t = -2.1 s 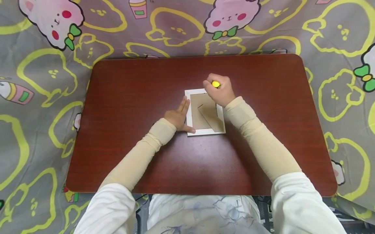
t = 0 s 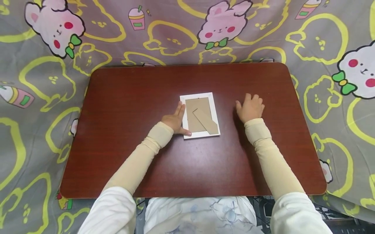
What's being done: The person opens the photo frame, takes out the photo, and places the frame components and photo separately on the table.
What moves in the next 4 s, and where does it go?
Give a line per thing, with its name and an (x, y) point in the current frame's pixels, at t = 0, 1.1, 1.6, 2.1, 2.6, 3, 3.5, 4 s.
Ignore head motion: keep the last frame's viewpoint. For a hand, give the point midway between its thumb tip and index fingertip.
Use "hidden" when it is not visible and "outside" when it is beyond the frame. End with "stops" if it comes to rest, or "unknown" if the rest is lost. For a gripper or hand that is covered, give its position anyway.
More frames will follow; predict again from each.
cream wooden photo frame: (200, 116) (199, 115) (197, 112) (194, 111) (192, 110) (191, 110) (197, 100) (208, 98)
brown backing board with stand: (199, 115) (200, 114) (198, 109) (197, 110) (194, 109) (191, 110) (196, 103) hidden
left hand: (188, 119) (188, 119) (211, 124) (213, 123) (207, 120) (202, 117) (200, 113) (205, 116)
right hand: (241, 100) (213, 116) (209, 113) (209, 111) (207, 110) (205, 113) (197, 119) (203, 115)

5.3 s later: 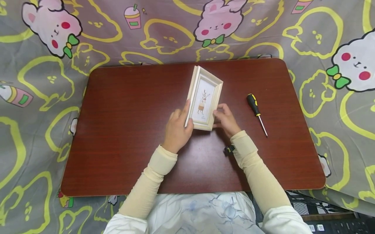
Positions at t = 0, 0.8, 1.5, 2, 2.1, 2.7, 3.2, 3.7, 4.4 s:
cream wooden photo frame: (204, 99) (202, 102) (203, 106) (205, 112) (205, 114) (206, 108) (206, 91) (207, 85) (206, 84)
photo print of a potted plant: (203, 102) (202, 102) (203, 106) (204, 113) (205, 114) (206, 108) (205, 92) (206, 86) (205, 86)
clear glass pane: (203, 102) (202, 102) (203, 106) (204, 113) (205, 114) (206, 108) (205, 92) (206, 86) (205, 86)
left hand: (190, 110) (184, 111) (187, 115) (189, 120) (189, 121) (191, 116) (191, 102) (195, 91) (194, 93)
right hand: (214, 110) (219, 108) (221, 110) (219, 113) (219, 115) (221, 108) (220, 93) (220, 86) (219, 89)

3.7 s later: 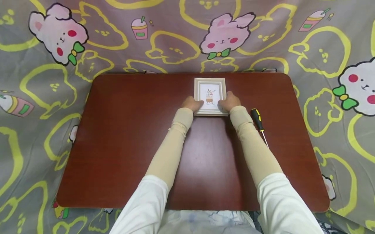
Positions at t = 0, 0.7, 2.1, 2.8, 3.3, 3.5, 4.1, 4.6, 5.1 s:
cream wooden photo frame: (211, 97) (210, 96) (183, 94) (168, 95) (170, 92) (171, 93) (173, 93) stops
left hand: (198, 102) (198, 104) (170, 96) (157, 97) (159, 95) (159, 95) (161, 95) (169, 92) (202, 98)
right hand: (224, 98) (223, 100) (197, 91) (181, 93) (182, 92) (182, 92) (184, 92) (213, 90) (220, 100)

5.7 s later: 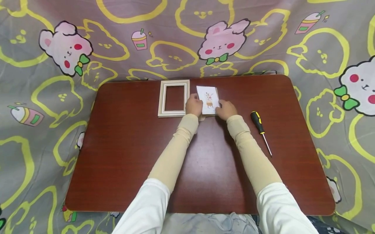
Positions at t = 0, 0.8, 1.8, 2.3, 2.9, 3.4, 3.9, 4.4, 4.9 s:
photo print of a potted plant: (209, 100) (207, 105) (184, 134) (172, 146) stops
clear glass pane: (209, 100) (208, 105) (185, 133) (172, 146) (172, 147) (171, 147) (171, 145) (178, 136) (189, 138)
left hand: (198, 97) (196, 104) (172, 134) (160, 144) (159, 146) (159, 146) (160, 144) (169, 144) (180, 145)
right hand: (218, 104) (220, 105) (194, 136) (182, 147) (181, 148) (180, 145) (180, 147) (187, 140) (198, 145)

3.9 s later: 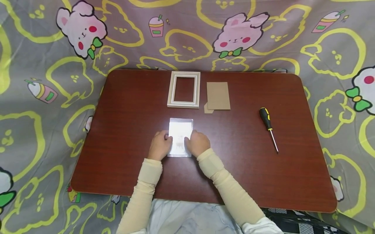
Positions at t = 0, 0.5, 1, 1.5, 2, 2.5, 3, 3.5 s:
clear glass pane: (180, 136) (188, 128) (199, 129) (210, 130) (217, 137) stops
left hand: (170, 134) (179, 134) (190, 136) (201, 137) (209, 145) (212, 147) (211, 150) (211, 151)
right hand: (189, 139) (197, 132) (208, 137) (218, 138) (226, 144) (229, 148) stops

